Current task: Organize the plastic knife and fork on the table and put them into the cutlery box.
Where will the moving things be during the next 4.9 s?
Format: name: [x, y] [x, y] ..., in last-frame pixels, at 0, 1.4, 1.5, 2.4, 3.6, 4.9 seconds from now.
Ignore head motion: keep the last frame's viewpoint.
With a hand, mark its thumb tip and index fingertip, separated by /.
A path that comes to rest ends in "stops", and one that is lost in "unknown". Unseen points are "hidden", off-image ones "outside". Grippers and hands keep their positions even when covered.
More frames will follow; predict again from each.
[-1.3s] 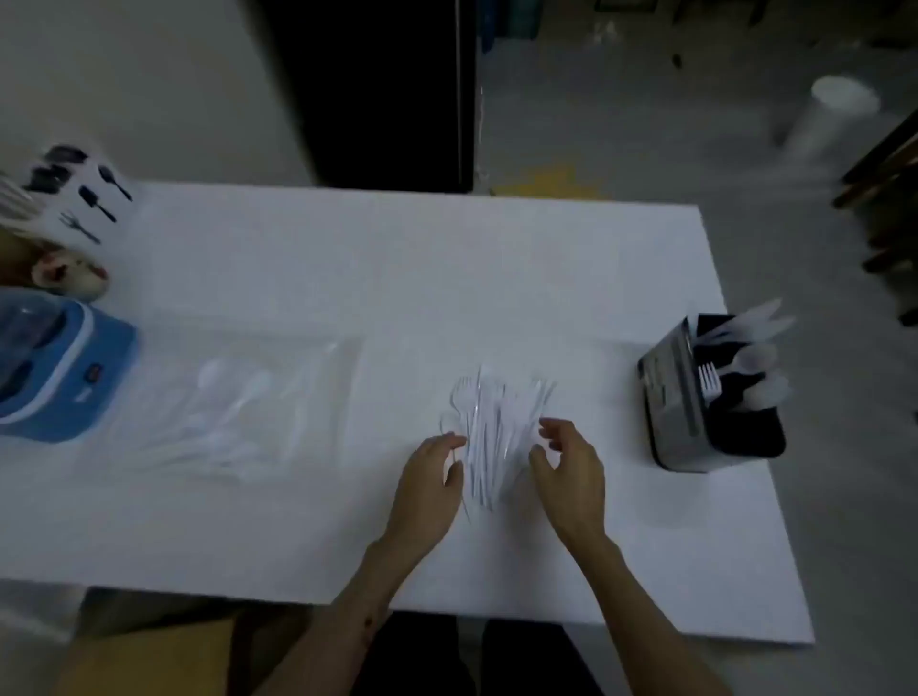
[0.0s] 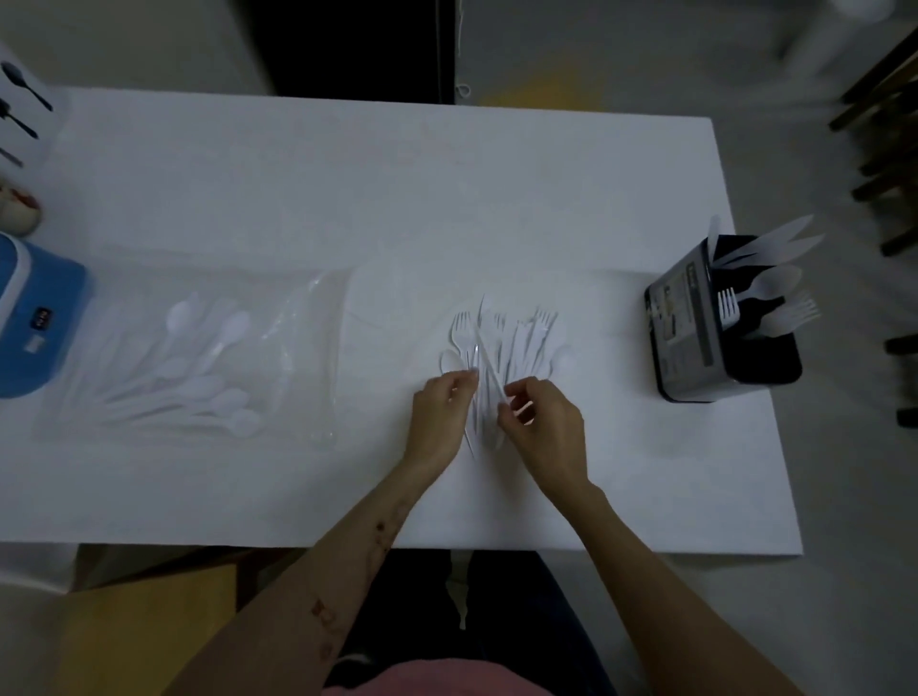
bunch of white plastic knives: [491, 370] [459, 410] stops
left hand: [474, 372]/[474, 373] [456, 379]/[476, 382] stops
right hand: [503, 406]/[508, 393] [526, 400]/[531, 400] [520, 399]/[528, 402] [524, 385]/[535, 394] [504, 384]/[515, 391] [514, 383]/[522, 388]

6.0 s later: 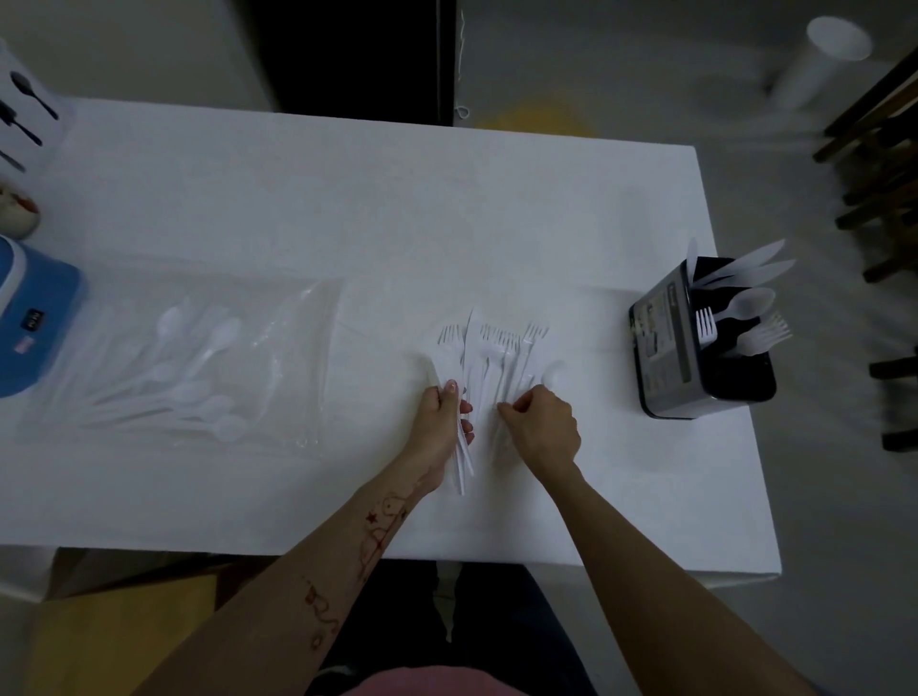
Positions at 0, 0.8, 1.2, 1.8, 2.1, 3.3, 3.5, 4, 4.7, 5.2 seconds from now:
left hand: [449, 382]/[462, 390] [455, 386]/[464, 390] [460, 397]/[459, 398] [469, 371]/[469, 380] [456, 389]/[456, 388] [457, 389]/[458, 387] [469, 379]/[467, 382] [462, 389]/[462, 385] [468, 363]/[473, 377] [466, 387]/[465, 387]
right hand: [504, 402]/[518, 409] [481, 410]/[491, 418] [512, 403]/[526, 406] [485, 426]/[492, 429] [527, 395]/[535, 398] [532, 402]/[533, 408] [516, 405]/[516, 405] [516, 385]/[527, 389] [491, 413]/[488, 413] [542, 403]/[549, 414]

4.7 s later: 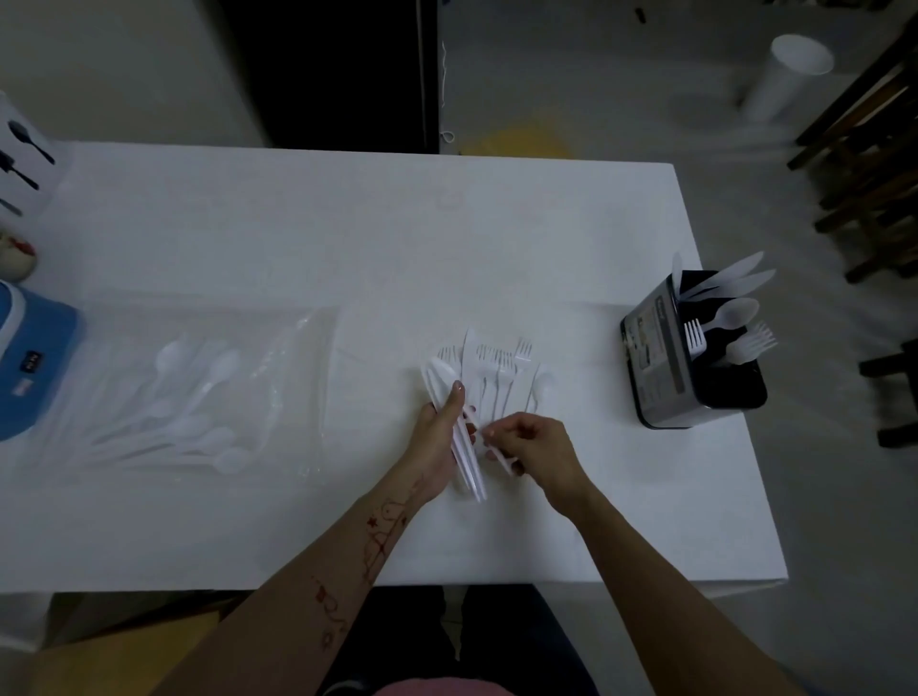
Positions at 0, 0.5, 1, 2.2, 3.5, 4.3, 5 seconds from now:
bunch of white plastic knives: [456, 428] [456, 433] [457, 434] [473, 409] [727, 277] [717, 277] [717, 277]
left hand: [465, 384]/[471, 397] [464, 408]/[464, 408] [468, 407]/[466, 408] [479, 388]/[477, 384] [737, 277]/[729, 281] [539, 368]/[551, 345] [478, 458]/[483, 412]
right hand: [490, 432]/[487, 433] [540, 420]/[548, 430] [523, 417]/[542, 427] [497, 419]/[513, 432] [793, 252]/[780, 232] [607, 342]/[601, 319] [523, 435]/[524, 403]

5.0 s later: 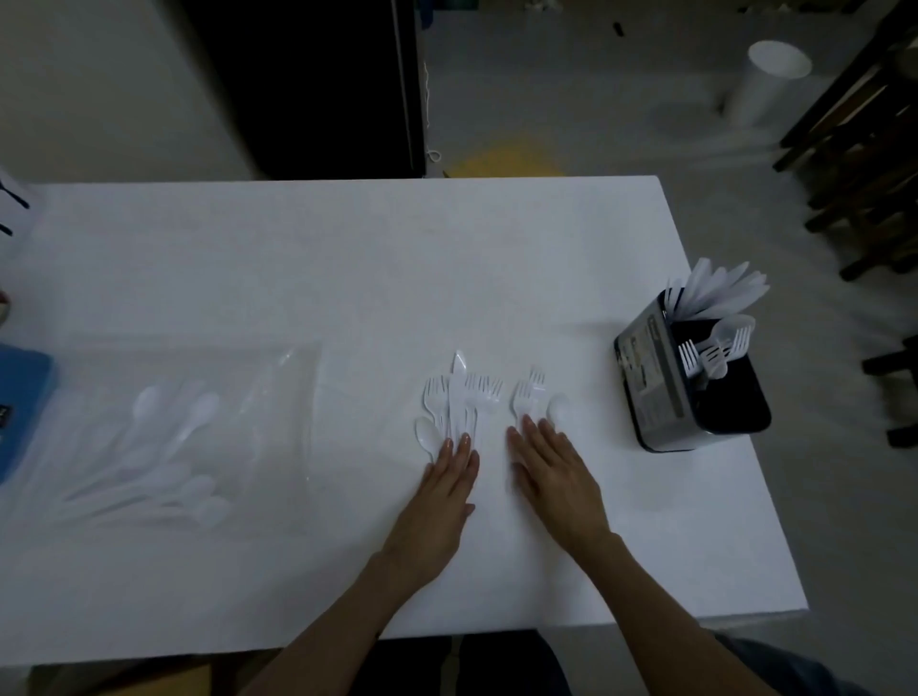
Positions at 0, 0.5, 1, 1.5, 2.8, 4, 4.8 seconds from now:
small bunch of white plastic knives: [458, 402] [458, 402] [458, 419] [448, 417] [410, 473] [412, 460] [405, 443]
white plastic spoon: [430, 442] [430, 442] [430, 442] [430, 442] hidden hidden [466, 424]
left hand: [472, 495]/[475, 446] [454, 499]/[455, 467] [420, 435]/[425, 426] [370, 423]/[394, 441] [409, 440]/[417, 442] [416, 428]/[420, 431] [404, 422]/[419, 424]
right hand: [518, 467]/[518, 432] [511, 468]/[499, 432] [470, 437]/[477, 445] [435, 447]/[454, 459] [476, 466]/[487, 471] [434, 487]/[446, 493] [470, 438]/[495, 443]

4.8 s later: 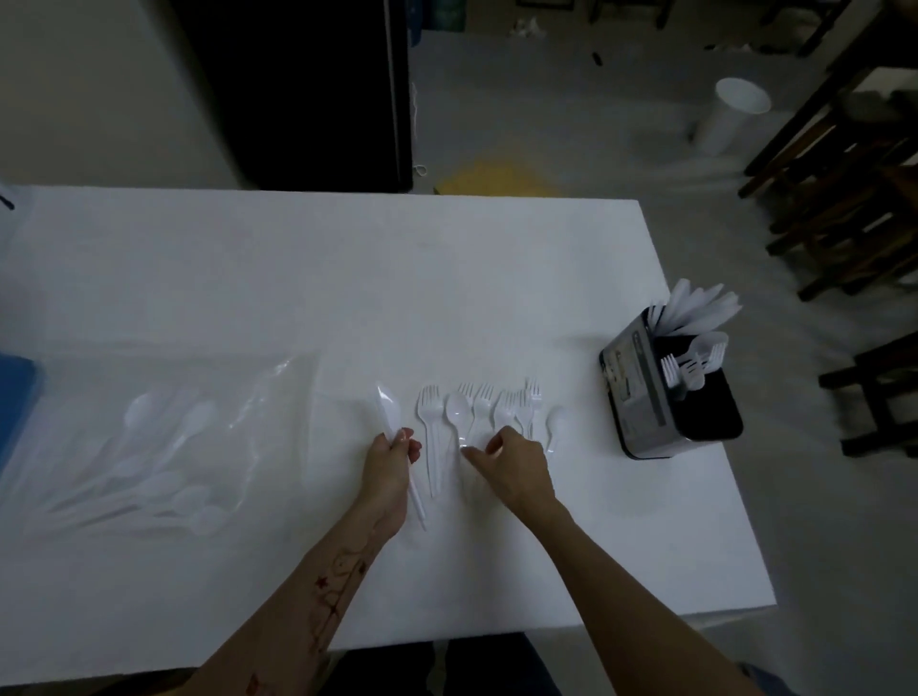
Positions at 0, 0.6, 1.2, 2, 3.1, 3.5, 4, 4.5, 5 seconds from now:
small bunch of white plastic knives: [402, 452] [630, 268] [664, 310] [689, 315] stops
white plastic spoon: [554, 433] [554, 433] [554, 433] [554, 433] [554, 433] [540, 445] [447, 451] [402, 476] [449, 438]
left hand: [401, 432]/[415, 433] [651, 264]/[652, 258] [682, 315]/[670, 302] [689, 298]/[688, 282] [465, 473]/[466, 441] [463, 501]/[465, 461] [436, 427]/[451, 437] [407, 439]/[409, 448] [461, 433]/[469, 429]
right hand: [464, 447]/[487, 452] [728, 293]/[714, 283] [737, 305]/[723, 293] [722, 328]/[716, 304] [549, 454]/[553, 448] [547, 459]/[552, 469] [452, 477]/[466, 480] [460, 465]/[472, 467] [471, 470]/[478, 468]

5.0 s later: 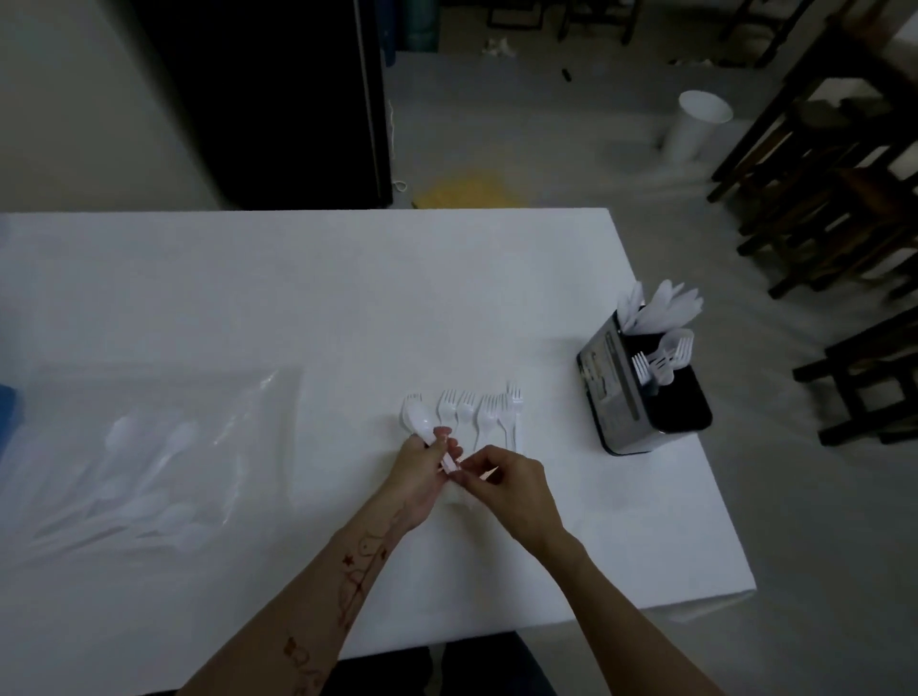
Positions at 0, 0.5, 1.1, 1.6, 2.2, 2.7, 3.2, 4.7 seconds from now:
white plastic spoon: [433, 443] [583, 307] [672, 332] [671, 341] [670, 351] stops
white plastic spoon: [430, 439] [578, 305] [669, 329] [671, 337] [674, 347] stops
white plastic fork: [515, 418] hidden hidden hidden [513, 424] [434, 449] [424, 462] [413, 472]
white plastic fork: [506, 429] [506, 429] [506, 429] [506, 429] [506, 429] [506, 429] [514, 435] [414, 475]
left hand: [445, 438]/[453, 433] [596, 307]/[604, 297] [670, 331]/[662, 311] [593, 351]/[602, 329] [433, 483]/[448, 463] [440, 433]/[454, 431] [429, 452]/[440, 450] [411, 452]/[424, 453]
right hand: [455, 473]/[462, 471] [676, 328]/[667, 319] [710, 331]/[698, 322] [663, 345]/[658, 333] [512, 459]/[524, 465] [481, 462]/[493, 471] [519, 464]/[522, 464] [467, 466]/[489, 464]

